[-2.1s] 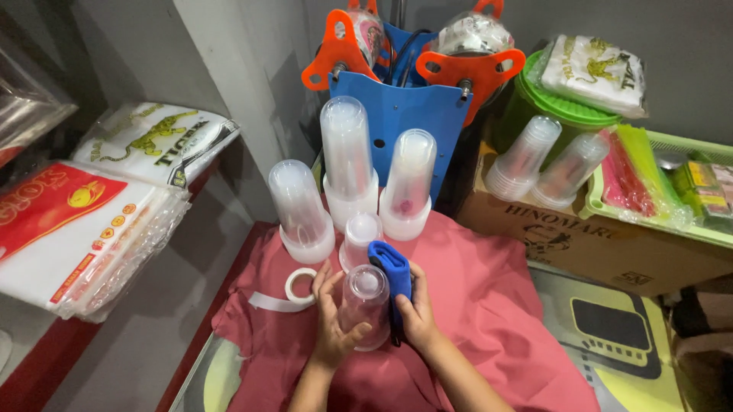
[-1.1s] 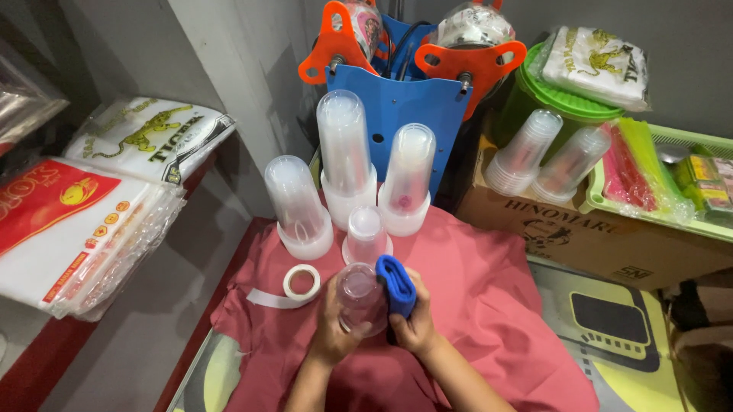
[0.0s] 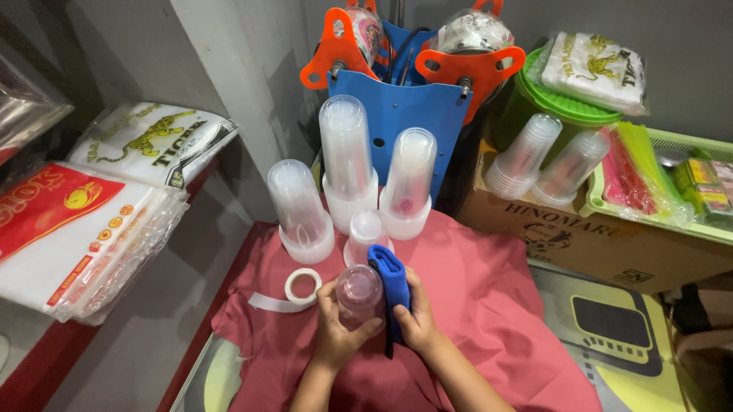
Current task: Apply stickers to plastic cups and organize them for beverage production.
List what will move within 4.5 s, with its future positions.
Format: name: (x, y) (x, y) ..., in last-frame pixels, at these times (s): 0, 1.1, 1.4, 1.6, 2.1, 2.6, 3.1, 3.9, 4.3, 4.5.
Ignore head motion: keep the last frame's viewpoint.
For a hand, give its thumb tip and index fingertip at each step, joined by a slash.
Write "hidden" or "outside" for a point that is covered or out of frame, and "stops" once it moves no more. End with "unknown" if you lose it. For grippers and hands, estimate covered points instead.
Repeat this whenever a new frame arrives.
clear plastic cup: (360, 295) (368, 305) (357, 300) (355, 299) (359, 301) (365, 310) (360, 302) (367, 310) stops
folded blue cloth: (391, 286) (396, 284) (393, 292) (392, 296) (388, 284) (394, 293) stops
left hand: (380, 322)/(343, 284) (375, 329)/(355, 279) (381, 320)/(335, 282) (365, 322)/(343, 277) (379, 326)/(341, 278) (375, 338)/(361, 285) (361, 323)/(340, 281) (362, 326)/(358, 288) (374, 342)/(360, 280) (370, 333)/(340, 284)
right hand: (400, 307)/(394, 269) (408, 307)/(407, 272) (402, 318)/(400, 279) (402, 323)/(402, 286) (398, 301)/(396, 266) (405, 313)/(405, 272) (406, 318)/(401, 280) (410, 320)/(408, 277) stops

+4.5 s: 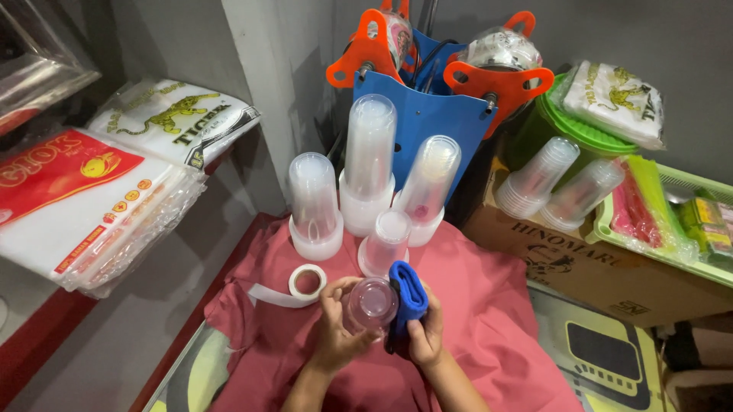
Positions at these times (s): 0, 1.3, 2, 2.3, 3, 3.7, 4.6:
clear plastic cup: (371, 308) (372, 302) (368, 302) (372, 323) (376, 312) (369, 303) (368, 301)
left hand: (377, 333)/(349, 281) (371, 318)/(357, 272) (392, 325)/(365, 278) (393, 323)/(365, 275) (380, 344)/(372, 282) (391, 324)/(373, 276) (379, 330)/(357, 271)
right hand: (414, 320)/(419, 284) (416, 319)/(421, 282) (413, 317)/(402, 297) (400, 316)/(371, 290) (411, 302)/(402, 274) (402, 327)/(411, 300) (405, 326)/(411, 302)

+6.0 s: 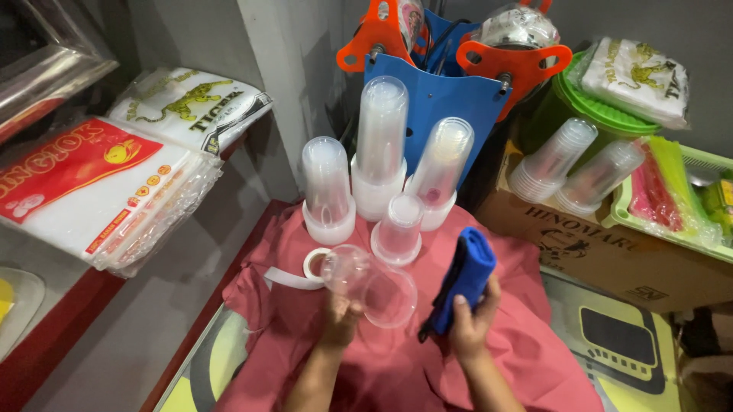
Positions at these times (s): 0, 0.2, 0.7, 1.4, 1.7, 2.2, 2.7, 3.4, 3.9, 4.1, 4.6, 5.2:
clear plastic cup: (369, 286) (351, 282) (359, 283) (387, 301) (393, 279) (400, 264) (403, 255) (415, 251) stops
folded blue cloth: (460, 279) (462, 261) (455, 273) (465, 263) stops
small round pink sticker: hidden hidden hidden hidden hidden hidden hidden (340, 253) (345, 261) (345, 261) (345, 263) (349, 268)
left hand: (359, 303)/(347, 260) (335, 309)/(340, 259) (327, 295)/(354, 256) (351, 285)/(351, 253) (357, 275)/(376, 268) (351, 269)/(332, 263) (341, 271)/(335, 264) (334, 269)/(333, 260) (337, 271)/(336, 268) (337, 273)/(336, 270) (335, 273)/(334, 272) (330, 279)/(330, 275)
right hand: (462, 300)/(488, 277) (463, 280)/(471, 248) (457, 268)/(463, 242) (421, 309)/(408, 282) (399, 328)/(412, 263) (387, 295)/(416, 256) (382, 292)/(426, 248) (343, 290)/(342, 259) (343, 270)/(343, 248) (342, 268)/(341, 251) (341, 272)/(342, 256) (356, 267)/(351, 264)

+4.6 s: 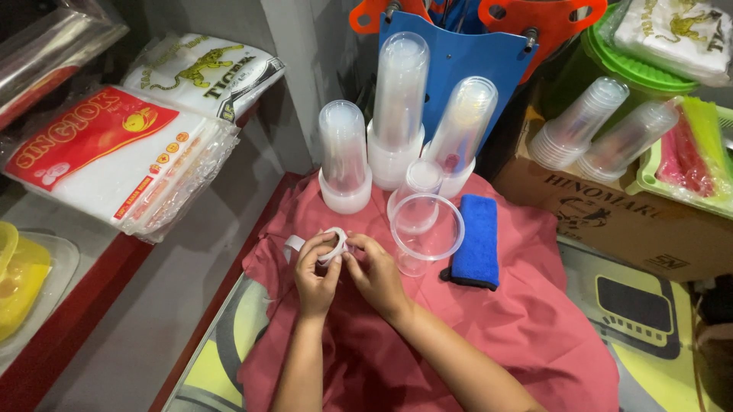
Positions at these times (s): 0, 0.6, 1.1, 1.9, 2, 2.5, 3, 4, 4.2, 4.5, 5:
clear plastic cup: (423, 235) (423, 235) (423, 235) (418, 245) (421, 250) (421, 253) (394, 250) (409, 251) (400, 250) (397, 246) (404, 245)
white sticker roll: (332, 245) (331, 250) (335, 240) (348, 251) stops
small round pink sticker: (349, 247) (353, 252) hidden hidden hidden hidden hidden (477, 233) (453, 251) (424, 265) (427, 269)
left hand: (339, 257)/(338, 255) (334, 263)/(334, 259) (345, 257)/(345, 245) (401, 292)/(381, 242) (415, 290)/(384, 236) (394, 289)/(364, 241) (366, 272)/(315, 240) (409, 283)/(399, 244) (396, 278)/(391, 242) (403, 284)/(392, 246) (417, 285)/(393, 246)
right hand: (345, 256)/(346, 240) (360, 251)/(355, 248) (342, 287)/(336, 281) (409, 298)/(409, 284) (420, 270)/(424, 249) (453, 262)/(470, 231) (448, 271)/(467, 233) (484, 259)/(487, 236) (461, 260)/(479, 236) (430, 269)/(437, 243) (432, 269)/(447, 268)

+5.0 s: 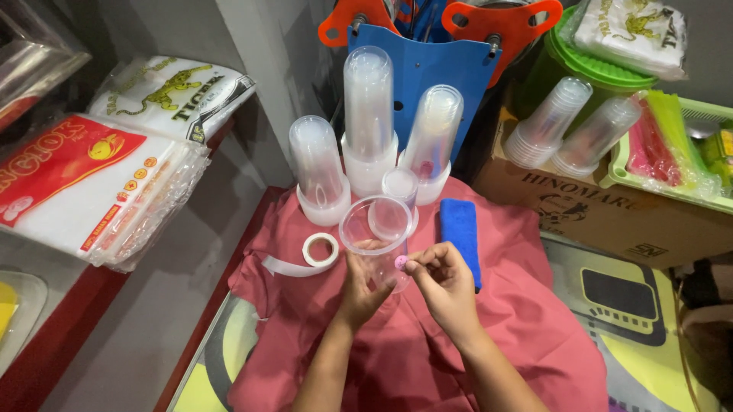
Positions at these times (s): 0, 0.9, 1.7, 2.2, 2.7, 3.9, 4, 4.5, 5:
left hand: (397, 280)/(371, 244) (403, 276)/(375, 243) (403, 270)/(374, 239) (404, 276)/(374, 243) (401, 279)/(373, 241) (402, 276)/(379, 245) (403, 277)/(380, 246) (402, 277)/(379, 246) (398, 278)/(383, 255)
right hand: (407, 262)/(421, 260) (410, 258)/(425, 257) (413, 258)/(427, 253) (416, 261)/(429, 253) (419, 261)/(431, 261) (416, 258)/(429, 263) (415, 258)/(429, 264) (414, 257)/(430, 266) (407, 257)/(420, 237)

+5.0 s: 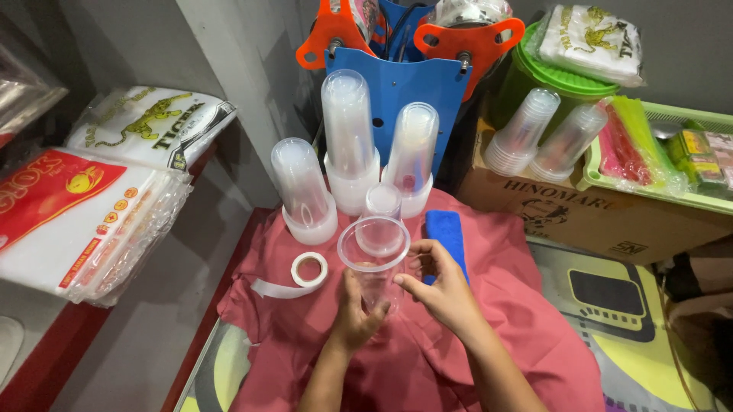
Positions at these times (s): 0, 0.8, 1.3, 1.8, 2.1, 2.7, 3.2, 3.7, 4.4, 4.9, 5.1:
clear plastic cup: (374, 263) (347, 287) (400, 247) (471, 70) (435, 84) (403, 135) (400, 151) stops
small round pink sticker: hidden hidden hidden (420, 99) (414, 136) (400, 167) (397, 183) stops
left hand: (387, 297)/(371, 275) (352, 326)/(337, 264) (343, 320)/(332, 257) (324, 298)/(326, 261) (327, 297)/(330, 263) (333, 294)/(336, 264) stops
right hand: (394, 277)/(406, 255) (350, 326)/(357, 268) (420, 298)/(442, 254) (507, 109)/(586, 49) (446, 80)/outside (399, 122)/(407, 82) (395, 145)/(404, 107) (396, 151)/(403, 114) (396, 152)/(403, 116) (396, 152)/(404, 116) (393, 152)/(406, 111)

